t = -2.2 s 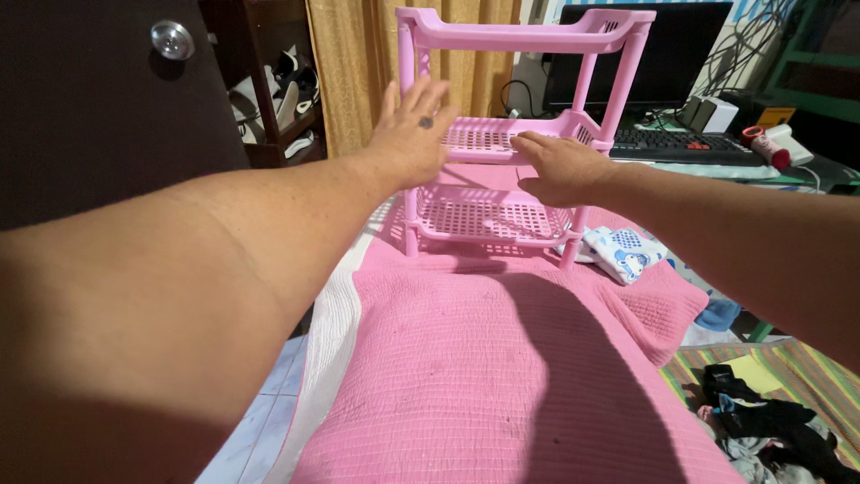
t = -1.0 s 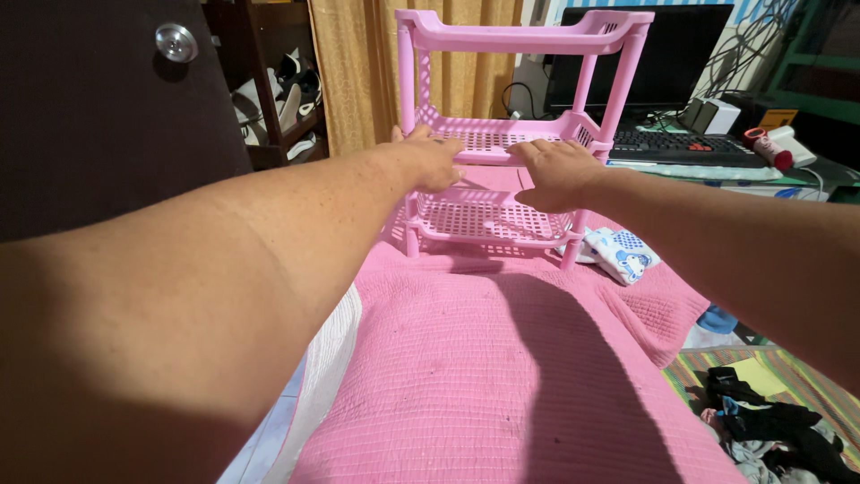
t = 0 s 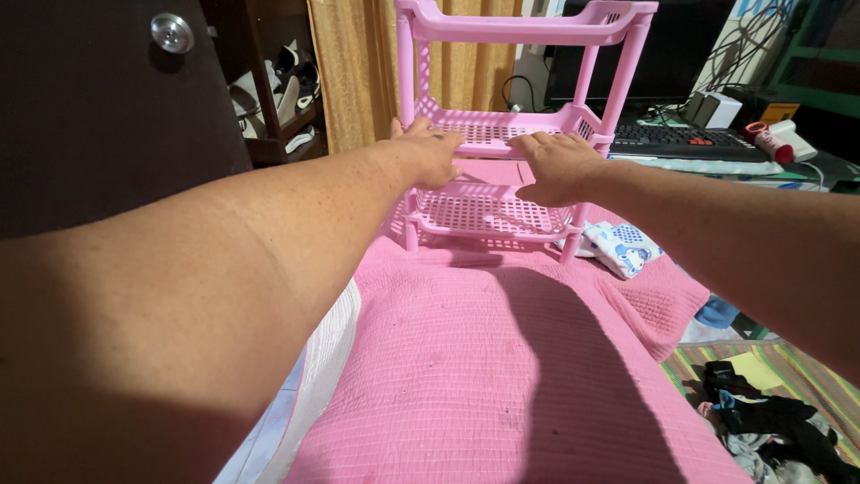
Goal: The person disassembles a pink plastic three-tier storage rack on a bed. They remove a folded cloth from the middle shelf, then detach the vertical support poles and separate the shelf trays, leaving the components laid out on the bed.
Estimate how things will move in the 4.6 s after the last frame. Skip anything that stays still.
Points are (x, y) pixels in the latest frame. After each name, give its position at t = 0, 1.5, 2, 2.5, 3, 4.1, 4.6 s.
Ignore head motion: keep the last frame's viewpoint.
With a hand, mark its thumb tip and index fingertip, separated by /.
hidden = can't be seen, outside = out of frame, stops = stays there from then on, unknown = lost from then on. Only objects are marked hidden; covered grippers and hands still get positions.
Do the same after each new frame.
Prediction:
pink perforated shelf tray: (524, 24) (524, 24) (524, 24) (524, 24) (524, 24) (529, 45) (535, 57)
white cloth with blue cartoon print: (619, 247) (619, 247) (619, 247) (619, 247) (606, 241) (505, 193) (507, 216)
left hand: (462, 177)/(462, 139) (463, 178)/(466, 138) (463, 178)/(465, 137) (462, 175)/(464, 137) (459, 179)/(465, 135) (374, 120)/(385, 120) (357, 17)/(410, 71)
right hand: (519, 198)/(513, 141) (600, 229)/(579, 225) (577, 200)/(569, 197) (542, 183)/(525, 152) (611, 276)/(606, 274) (549, 196)/(524, 166) (551, 207)/(516, 188)

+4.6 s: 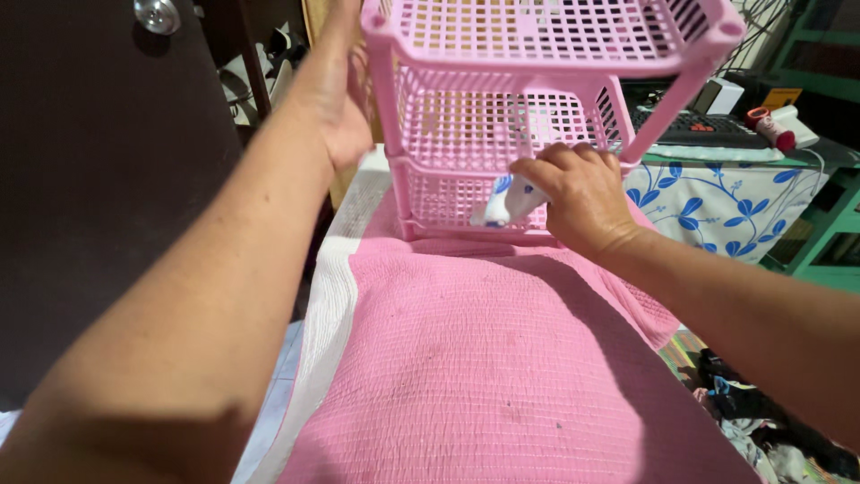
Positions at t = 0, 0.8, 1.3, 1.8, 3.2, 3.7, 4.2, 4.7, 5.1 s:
pink plastic rack with poles: (503, 148) (527, 153) (531, 203) (525, 210) (512, 214) (519, 189) (538, 202) (533, 214) (565, 159)
pink perforated shelf tray: (544, 24) (545, 122) (557, 186) (554, 191) (551, 204) (539, 203) (551, 198) (552, 204) (547, 209)
white cloth with blue cartoon print: (513, 199) (497, 270) (556, 145) (530, 160) (563, 195) (506, 241) (474, 308) (507, 297) (507, 297)
left hand: outside/(406, 43) (430, 132)/(440, 98) (441, 171)/(448, 139) (426, 155)/(444, 139) (432, 186)/(445, 164) (419, 180)/(432, 163) (434, 168)/(446, 152) (420, 93)/(442, 113) (427, 106)/(435, 115)
right hand: (552, 190)/(517, 170) (523, 286)/(476, 263) (567, 152)/(569, 95) (515, 189)/(523, 153) (562, 216)/(558, 176) (496, 267)/(497, 224) (486, 338)/(459, 287) (433, 160)/(439, 131) (416, 165)/(424, 149)

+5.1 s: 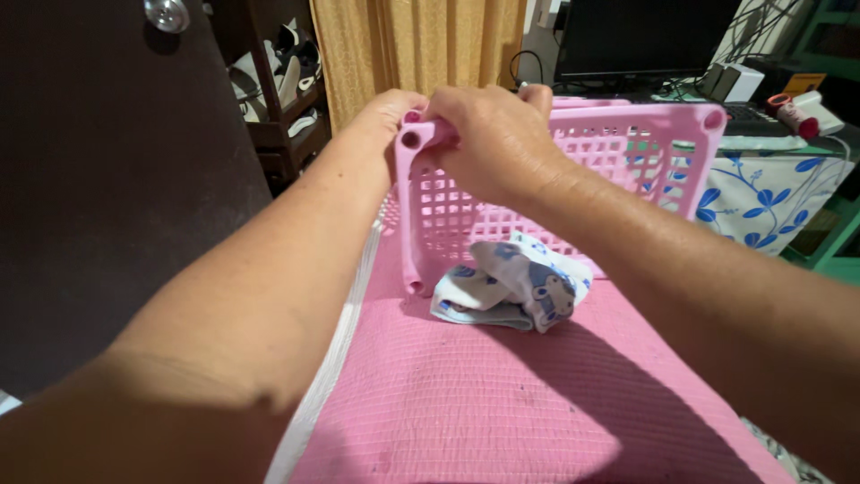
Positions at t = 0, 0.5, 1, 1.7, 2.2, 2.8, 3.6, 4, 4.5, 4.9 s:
pink plastic rack with poles: (571, 148) (535, 180) (528, 182) (537, 190) (534, 196) (543, 192) (545, 193) (567, 180) (526, 173) (511, 176)
pink perforated shelf tray: (554, 199) (545, 193) (527, 196) (538, 210) (535, 213) (545, 209) (542, 209) (561, 209) (526, 205) (521, 206)
left hand: (431, 100)/(439, 108) (437, 100)/(418, 134) (592, 127)/(636, 83) (619, 138)/(634, 139) (629, 135)/(627, 142) (627, 142)/(623, 145) (580, 109)/(570, 106) (558, 104)/(546, 99) (494, 23)/(471, 30) (400, 280)/(382, 249)
right hand: (421, 159)/(429, 143) (655, 108)/(679, 68) (642, 122)/(645, 103) (640, 154)/(643, 134) (642, 158)/(658, 133) (644, 172)/(652, 150) (643, 170)/(663, 125) (644, 173)/(668, 152) (633, 234)/(624, 214) (603, 292)/(607, 263)

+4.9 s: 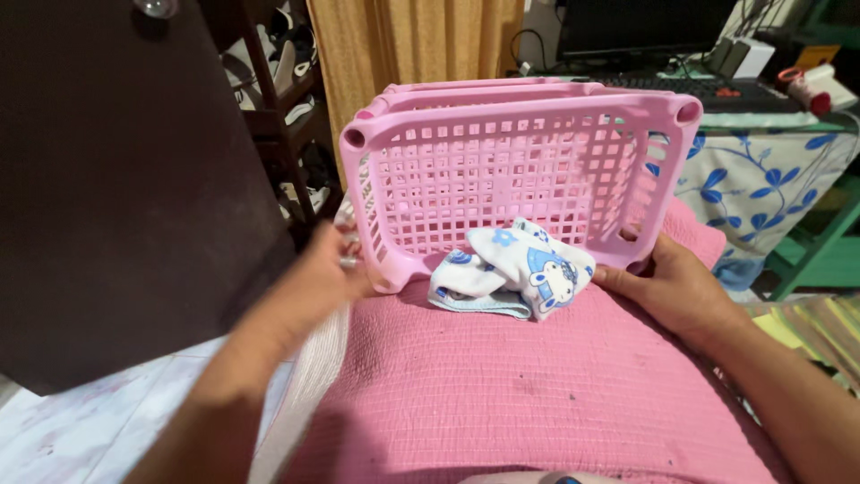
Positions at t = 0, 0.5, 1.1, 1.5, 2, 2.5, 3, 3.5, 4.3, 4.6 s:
pink perforated shelf tray: (511, 186) (516, 158) (520, 136) (524, 146) (533, 154) (522, 147) (528, 150) (528, 160) (516, 180) (509, 177)
left hand: (388, 262)/(370, 231) (399, 237)/(402, 225) (387, 193)/(413, 188) (400, 200)/(417, 200) (404, 205)/(418, 207) (395, 199)/(414, 201) (398, 192)/(417, 192) (399, 200)/(422, 196) (393, 210)/(419, 199) (377, 216)/(399, 204)
right hand: (593, 270)/(598, 242) (599, 231)/(635, 194) (424, 221)/(401, 229) (419, 221)/(416, 216) (417, 239)/(418, 228) (406, 238)/(406, 227) (405, 240)/(408, 232) (389, 233)/(385, 219) (618, 231)/(612, 233) (609, 243)/(603, 226)

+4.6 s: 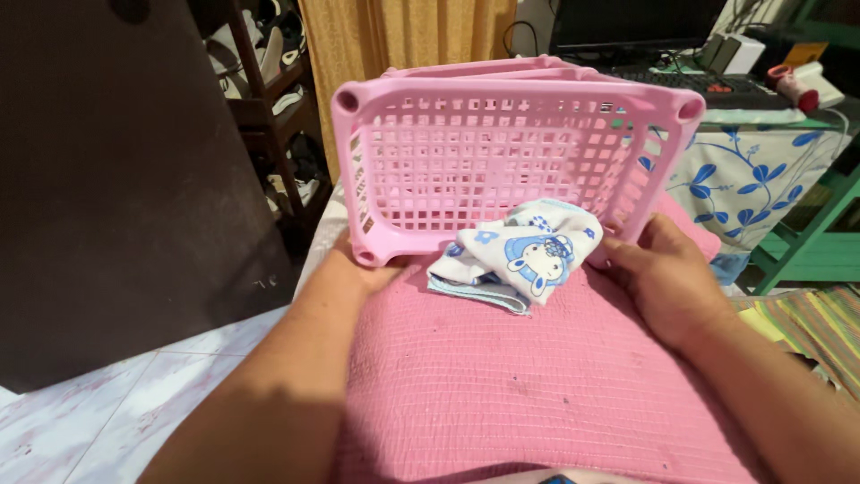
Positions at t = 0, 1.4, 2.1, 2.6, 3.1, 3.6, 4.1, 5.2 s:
pink plastic rack with poles: (497, 137) (453, 115) (443, 120) (446, 133) (446, 133) (446, 133) (446, 133) (472, 132)
pink perforated shelf tray: (505, 169) (449, 103) (513, 75) (496, 56) (602, 58) (615, 166) (591, 182) (591, 182)
left hand: (369, 208)/(392, 195) (498, 171)/(503, 180) (521, 161)/(539, 172) (502, 132)/(519, 156) (559, 146)/(545, 175) (521, 188)/(523, 193) (404, 176)/(410, 166) (384, 198)/(390, 203)
right hand: (607, 239)/(600, 221) (544, 156)/(520, 162) (520, 151)/(504, 166) (617, 125)/(582, 123) (642, 129)/(643, 119) (626, 187)/(618, 190) (523, 212)/(549, 206) (566, 194)/(560, 200)

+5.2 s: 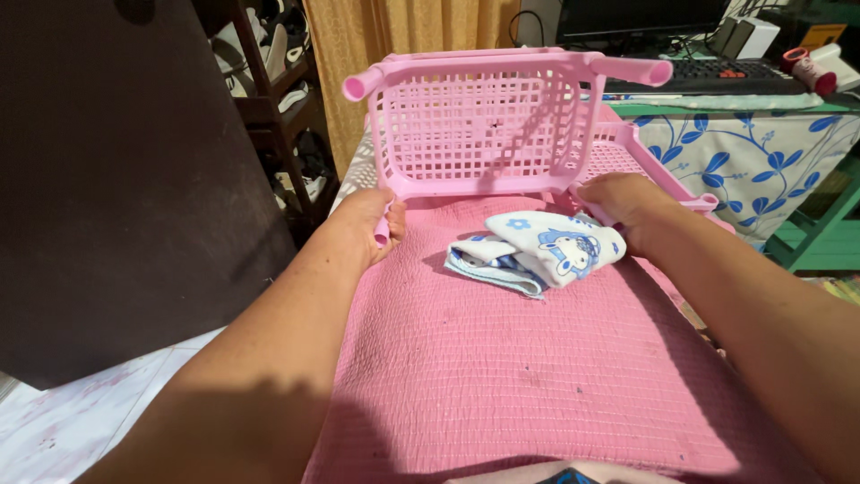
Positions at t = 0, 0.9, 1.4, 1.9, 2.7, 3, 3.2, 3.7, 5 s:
pink plastic rack with poles: (481, 125) (478, 111) (485, 106) (484, 100) (480, 83) (477, 82) (486, 75) (483, 94) (488, 104)
left hand: (394, 192)/(400, 198) (381, 151)/(383, 148) (374, 145)/(376, 153) (359, 102)/(377, 137) (382, 141)/(370, 130) (377, 135)/(367, 119) (372, 102)/(361, 89) (384, 66)/(372, 57) (413, 71)/(383, 39)
right hand: (577, 185)/(571, 192) (608, 149)/(594, 156) (620, 143)/(601, 154) (631, 124)/(618, 139) (590, 138)/(591, 131) (595, 134)/(597, 129) (608, 109)/(611, 111) (613, 53)/(620, 54) outside

